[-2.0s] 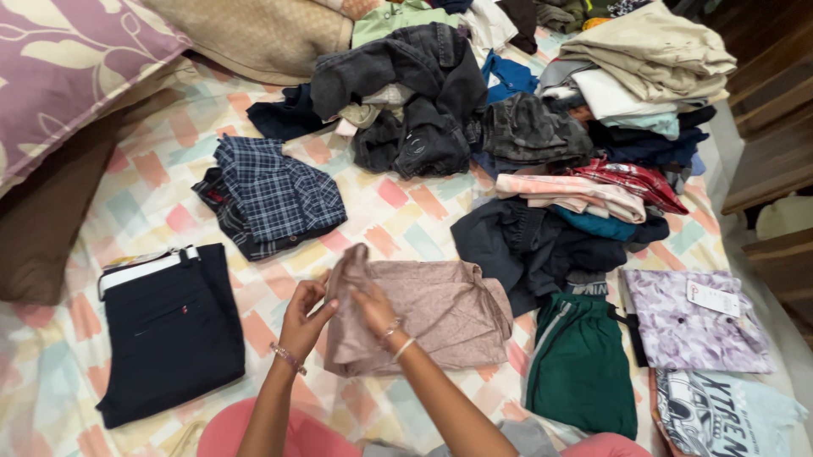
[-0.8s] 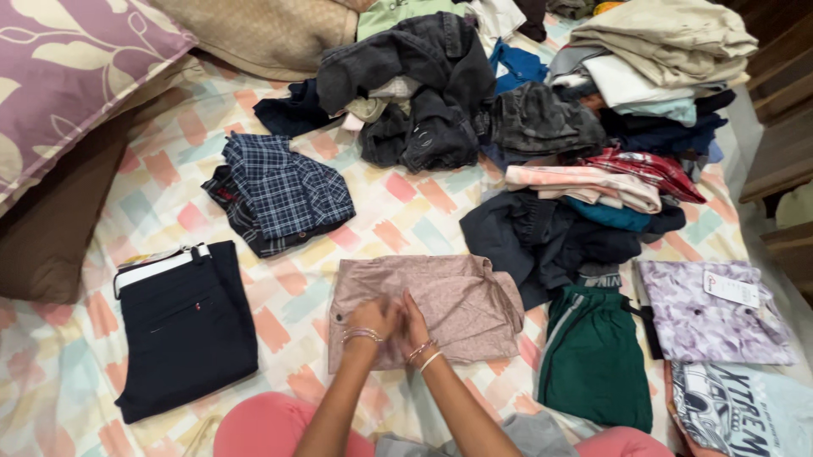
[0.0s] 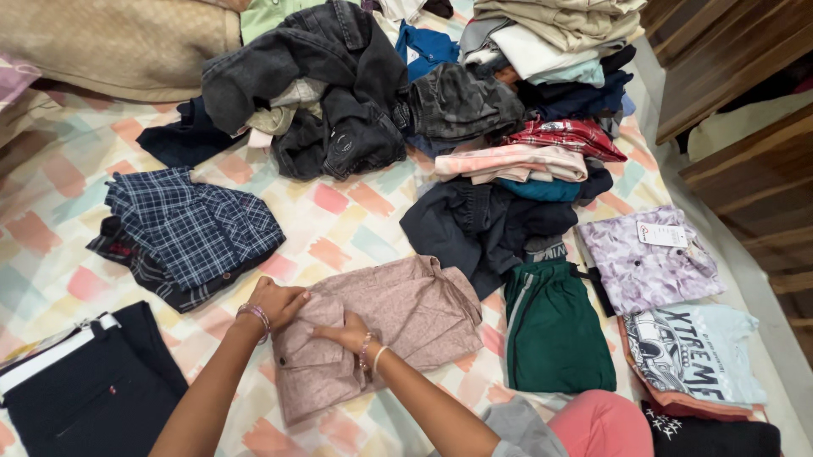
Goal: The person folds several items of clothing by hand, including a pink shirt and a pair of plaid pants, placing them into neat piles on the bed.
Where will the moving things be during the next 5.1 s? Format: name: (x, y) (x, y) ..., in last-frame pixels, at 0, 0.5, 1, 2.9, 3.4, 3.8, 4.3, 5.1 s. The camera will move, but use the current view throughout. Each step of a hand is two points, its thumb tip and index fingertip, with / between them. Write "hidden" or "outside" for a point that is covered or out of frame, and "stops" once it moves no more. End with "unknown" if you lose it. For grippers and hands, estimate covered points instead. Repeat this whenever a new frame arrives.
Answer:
pink button-up shirt: (379, 328) (388, 333) (380, 324) (395, 310) (391, 321) (386, 322) (384, 327) (410, 313)
left hand: (306, 294)/(303, 296) (316, 295)/(295, 293) (314, 296)/(290, 298) (397, 314)/(355, 283) (370, 338)/(327, 304) (327, 326)/(324, 303) (278, 376)/(294, 358) (421, 369)/(396, 344)
right hand: (316, 329)/(324, 317) (318, 336)/(324, 311) (336, 385)/(333, 344) (701, 284)/(731, 288) (378, 333)/(381, 309) (340, 322)/(340, 320) (322, 321)/(329, 329) (454, 290)/(456, 288)

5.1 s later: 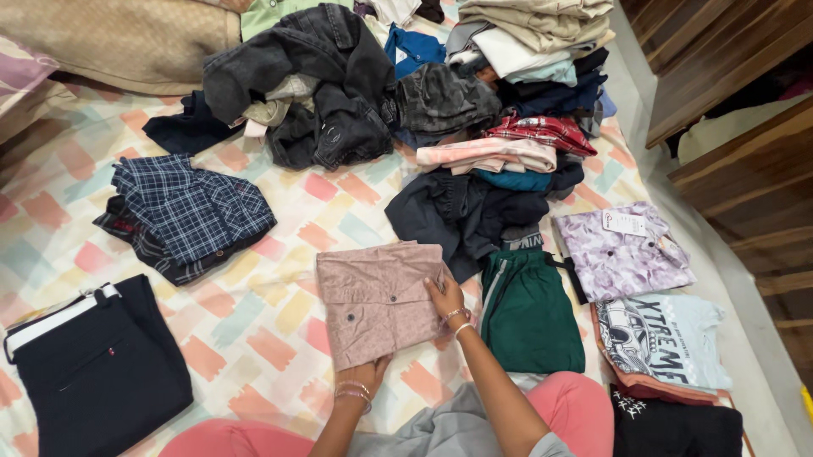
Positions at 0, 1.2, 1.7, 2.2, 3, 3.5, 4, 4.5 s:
left hand: (390, 354)/(368, 330) (320, 307)/(317, 292) (333, 316)/(323, 301) (334, 330)/(329, 322) (331, 328)/(331, 321) (318, 330)/(315, 322) (331, 335)/(332, 324) (352, 310)/(346, 294)
right hand: (426, 280)/(430, 280) (327, 336)/(342, 318) (350, 310)/(359, 309) (382, 316)/(390, 311) (418, 292)/(420, 299) (416, 286)/(421, 293) (421, 279)/(427, 285) (354, 312)/(355, 289)

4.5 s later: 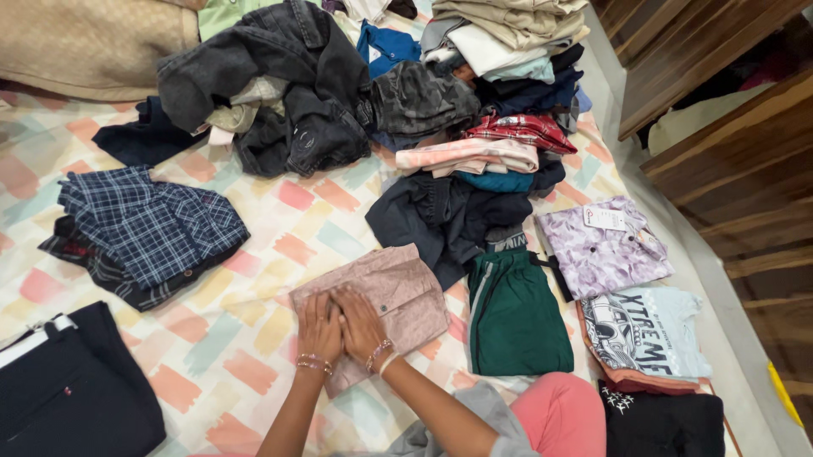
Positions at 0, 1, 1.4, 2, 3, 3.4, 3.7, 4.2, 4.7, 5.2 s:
pink button-up shirt: (377, 311) (376, 309) (373, 265) (360, 331) (365, 327) (364, 329) (361, 333) (357, 331) stops
left hand: (340, 316)/(333, 299) (338, 313)/(327, 310) (288, 320)/(300, 289) (300, 356)/(292, 335) (305, 350)/(292, 335) (293, 342)/(287, 333) (294, 351)/(293, 345) (296, 357)/(289, 353) (289, 360)/(281, 359) (293, 358)/(288, 354)
right hand: (343, 318)/(343, 294) (415, 288)/(447, 290) (423, 267)/(416, 249) (416, 307)/(429, 301) (319, 332)/(313, 323) (316, 341)/(315, 332) (365, 324)/(359, 316) (312, 372)/(317, 355) (308, 349)/(314, 343) (328, 326)/(322, 336)

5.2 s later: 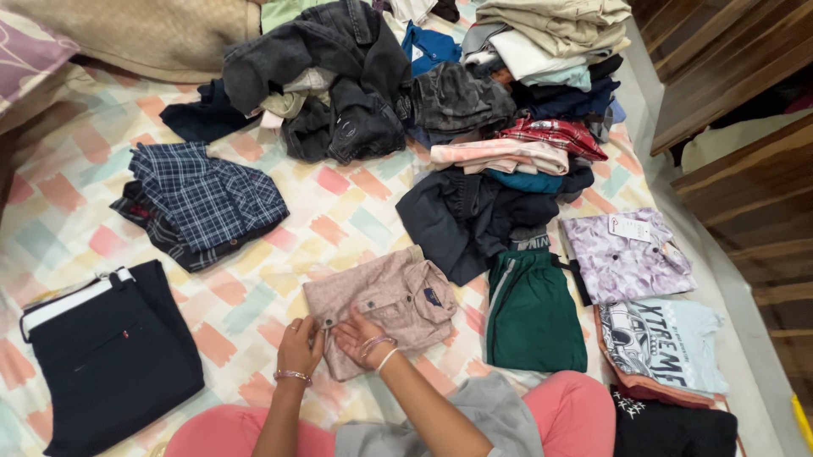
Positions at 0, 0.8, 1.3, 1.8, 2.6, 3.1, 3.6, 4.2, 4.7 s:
pink button-up shirt: (380, 311) (377, 313) (384, 319) (403, 322) (512, 316) (674, 255) (641, 254) (653, 249) (646, 250)
left hand: (320, 333)/(316, 328) (327, 334)/(324, 325) (361, 313)/(347, 287) (376, 286)/(356, 270) (501, 288)/(492, 288) (642, 225)/(649, 204) (596, 231)/(565, 213) (643, 265)/(643, 237) (632, 279)/(633, 249)
right hand: (353, 308)/(346, 318) (375, 312)/(387, 327) (371, 303)/(391, 265) (428, 342)/(423, 348) (554, 337)/(533, 329) (687, 277)/(677, 271) (633, 275)/(632, 275) (654, 235)/(669, 220) (641, 236)/(654, 222)

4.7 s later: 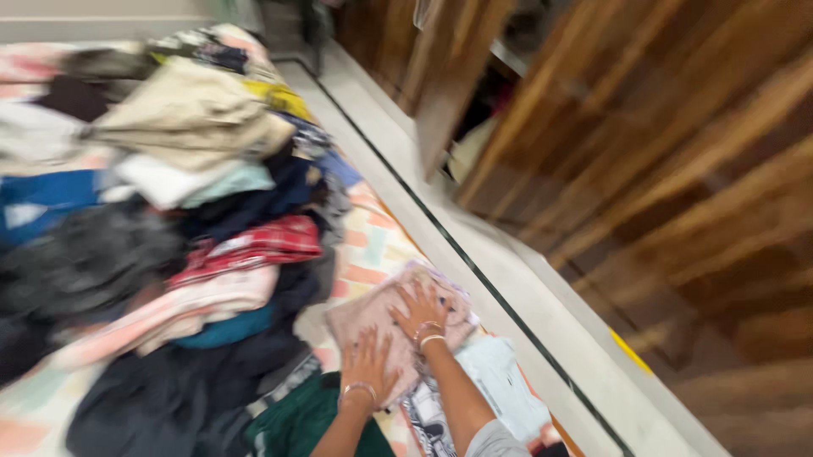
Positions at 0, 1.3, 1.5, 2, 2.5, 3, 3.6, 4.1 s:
left hand: (398, 372)/(388, 336) outside outside outside outside outside outside outside
right hand: (392, 314)/(401, 290) outside outside outside outside outside outside outside

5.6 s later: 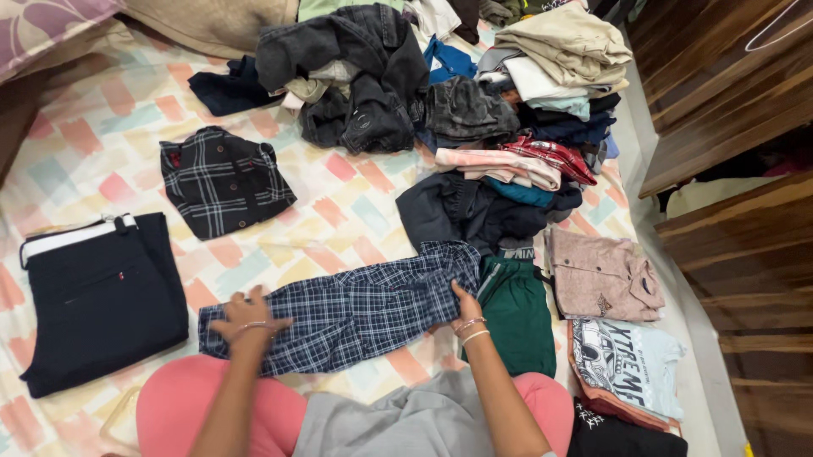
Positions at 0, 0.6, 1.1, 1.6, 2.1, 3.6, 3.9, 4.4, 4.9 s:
blue plaid shirt: (349, 315) (376, 259) (382, 270) (371, 285) stops
left hand: (295, 326)/(265, 286) (267, 249)/(245, 206) (272, 280)/(263, 271) (272, 317)/(256, 303) (277, 315)/(255, 317) (327, 300)/(316, 271) (288, 286)/(270, 260) (267, 237)/(248, 222) (253, 229)/(251, 230)
right hand: (451, 279)/(443, 279) (493, 269)/(475, 262) (488, 289)/(482, 291) (481, 300)/(485, 304) (468, 303)/(502, 302) (374, 304)/(391, 277) (417, 301)/(434, 276) (383, 275)/(391, 258) (454, 251)/(468, 262)

